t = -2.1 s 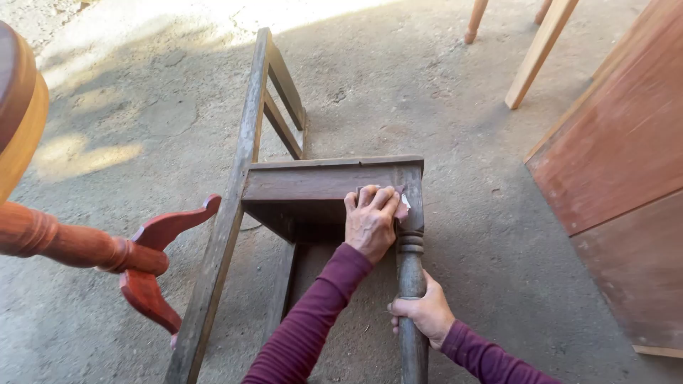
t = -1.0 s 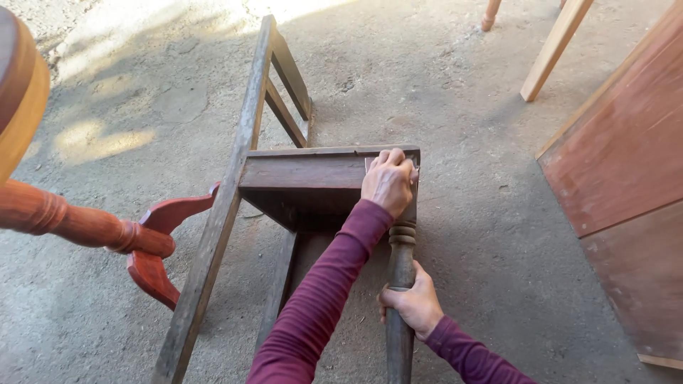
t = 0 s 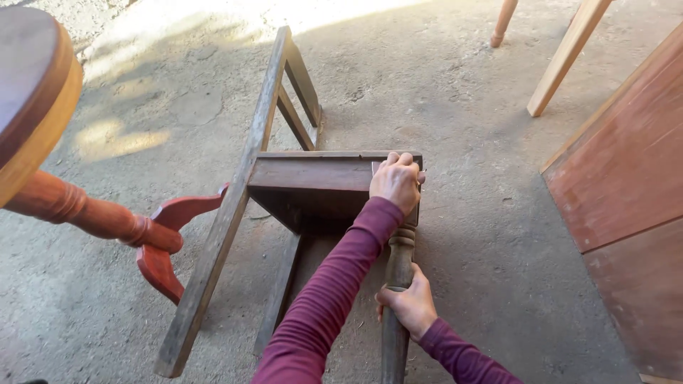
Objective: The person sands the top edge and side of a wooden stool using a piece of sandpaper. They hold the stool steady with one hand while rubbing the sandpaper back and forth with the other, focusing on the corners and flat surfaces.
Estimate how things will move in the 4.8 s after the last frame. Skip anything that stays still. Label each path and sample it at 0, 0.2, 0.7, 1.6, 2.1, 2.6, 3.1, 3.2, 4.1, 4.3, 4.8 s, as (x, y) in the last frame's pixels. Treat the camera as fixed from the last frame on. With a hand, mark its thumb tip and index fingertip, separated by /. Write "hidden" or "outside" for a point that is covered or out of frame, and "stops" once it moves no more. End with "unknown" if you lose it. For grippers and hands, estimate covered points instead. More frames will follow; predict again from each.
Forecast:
folded reddish-brown sandpaper: (395, 171) (386, 215) (387, 207) (402, 171) (400, 173) (397, 198) (400, 170) (401, 166) (419, 201) (399, 205) (403, 220)
left hand: (420, 176)/(415, 178) (410, 234)/(410, 230) (411, 226)/(412, 219) (421, 185)/(425, 183) (424, 178)/(426, 181) (420, 210)/(418, 201) (414, 183)/(421, 182) (407, 167)/(411, 168) (396, 202)/(382, 182) (386, 211)/(380, 170) (357, 147)/(343, 134)
right hand: (380, 295)/(394, 265) (378, 299)/(391, 273) (378, 295)/(391, 270) (379, 296)/(392, 269) (379, 295)/(391, 269) (377, 293)/(389, 270) (382, 286)/(395, 262) (397, 278)/(409, 253) (418, 218)/(420, 195) (413, 221)/(412, 204) (403, 217)/(395, 198)

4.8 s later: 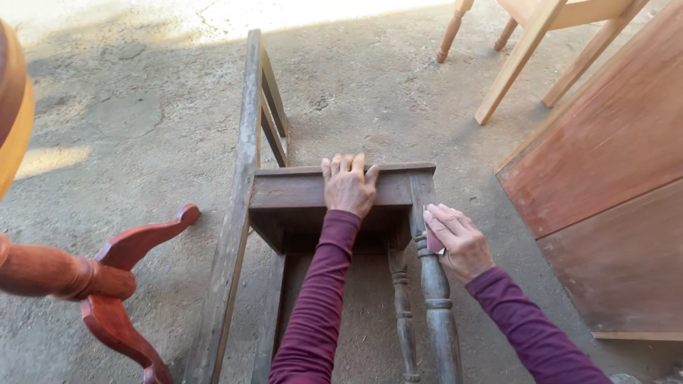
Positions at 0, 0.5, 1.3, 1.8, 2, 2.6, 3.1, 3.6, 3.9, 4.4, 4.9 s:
folded reddish-brown sandpaper: (435, 235) (430, 191) (440, 198) (439, 218) (435, 194) (425, 205) (418, 191) (430, 238) (419, 189) (416, 189) (415, 196)
left hand: (378, 163)/(359, 150) (376, 166)/(359, 158) (377, 165)/(360, 165) stops
right hand: (433, 232)/(426, 213) (426, 193)/(422, 188) (432, 192)/(428, 191) (433, 215)/(427, 209) (429, 189)/(426, 189) (420, 206)/(415, 201) (409, 193)/(407, 178) (423, 236)/(420, 222) (414, 191)/(413, 187) (413, 190)/(411, 184) (413, 197)/(410, 189)

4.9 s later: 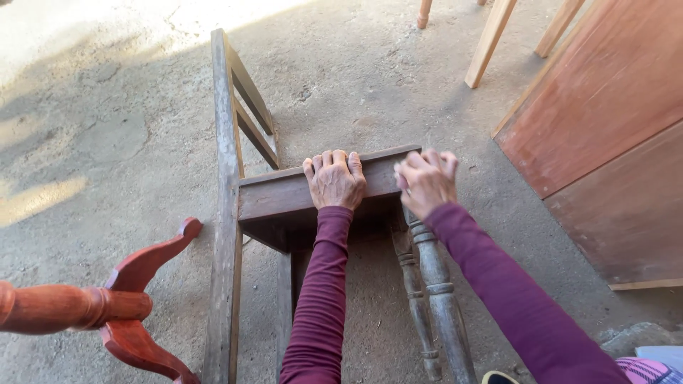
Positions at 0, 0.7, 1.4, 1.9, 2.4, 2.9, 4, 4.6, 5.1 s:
folded reddish-brown sandpaper: (404, 177) (404, 176) (420, 219) (416, 211) (412, 206) (413, 204) (418, 203) (423, 219) (421, 210)
right hand: (403, 179)/(399, 171) (406, 181)/(402, 179) (418, 219)/(410, 207) (411, 209)/(405, 200) (410, 203)/(406, 197) (410, 200)/(405, 194) (420, 205)/(412, 195) (421, 221)/(414, 207) (420, 207)/(416, 204)

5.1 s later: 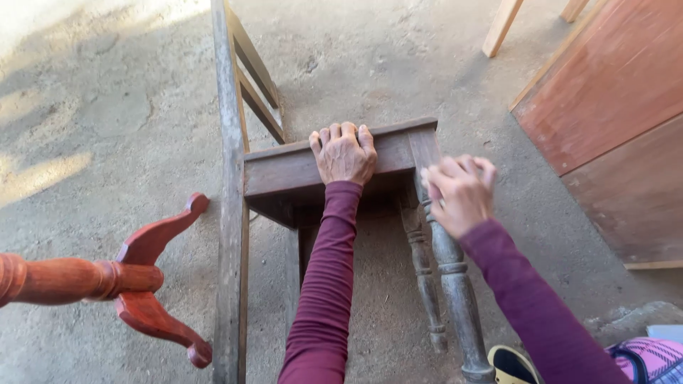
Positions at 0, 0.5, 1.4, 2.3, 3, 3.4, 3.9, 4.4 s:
folded reddish-brown sandpaper: (433, 188) (426, 172) (421, 154) (436, 205) (426, 180) (433, 207) (428, 181) (422, 159)
right hand: (432, 185)/(428, 182) (428, 172)/(425, 171) (423, 158)/(423, 160) (433, 200)/(427, 189) (427, 183)/(425, 178) (431, 209)/(426, 194) (429, 187)/(425, 179) (424, 160)/(426, 163)

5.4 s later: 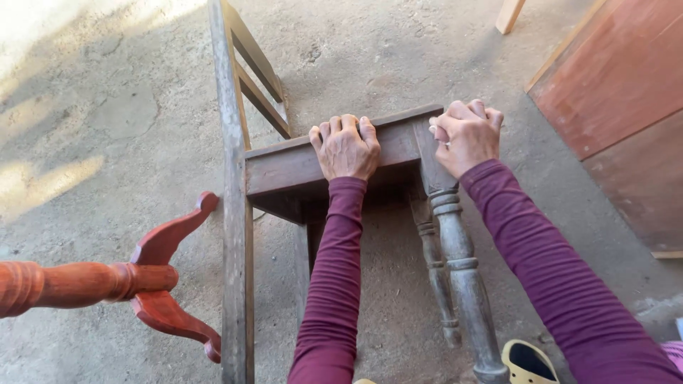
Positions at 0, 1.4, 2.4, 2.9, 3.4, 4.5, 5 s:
folded reddish-brown sandpaper: (441, 131) (472, 169) (467, 185) (453, 184) (453, 190) (420, 159) (443, 186)
right hand: (442, 139)/(438, 136) (458, 159)/(450, 157) (454, 181)/(448, 174) (447, 180)/(442, 172) (450, 186)/(445, 177) (423, 162)/(423, 164) (445, 188)/(439, 181)

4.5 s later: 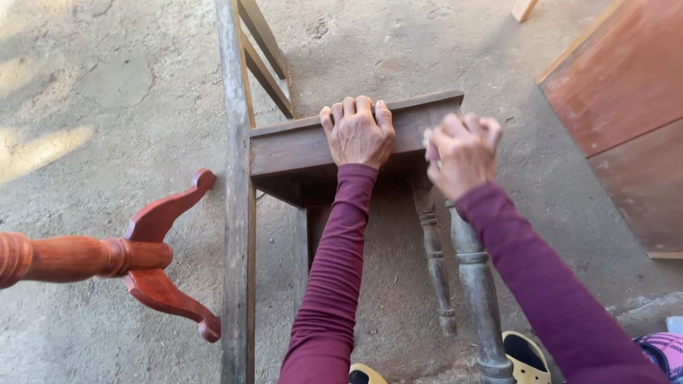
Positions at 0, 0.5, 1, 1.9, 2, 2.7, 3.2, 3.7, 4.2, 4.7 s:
folded reddish-brown sandpaper: (432, 148) (454, 178) (457, 170) (463, 152) (470, 195) (463, 148) (474, 176) (462, 189) (449, 181) (458, 187)
right hand: (435, 152)/(436, 154) (455, 180)/(451, 173) (458, 168)/(453, 160) (466, 151)/(464, 153) (468, 186)/(463, 181) (466, 145)/(464, 145) (475, 179)/(466, 172) (458, 185)/(454, 176) (452, 183)/(449, 180) (457, 177)/(455, 176)

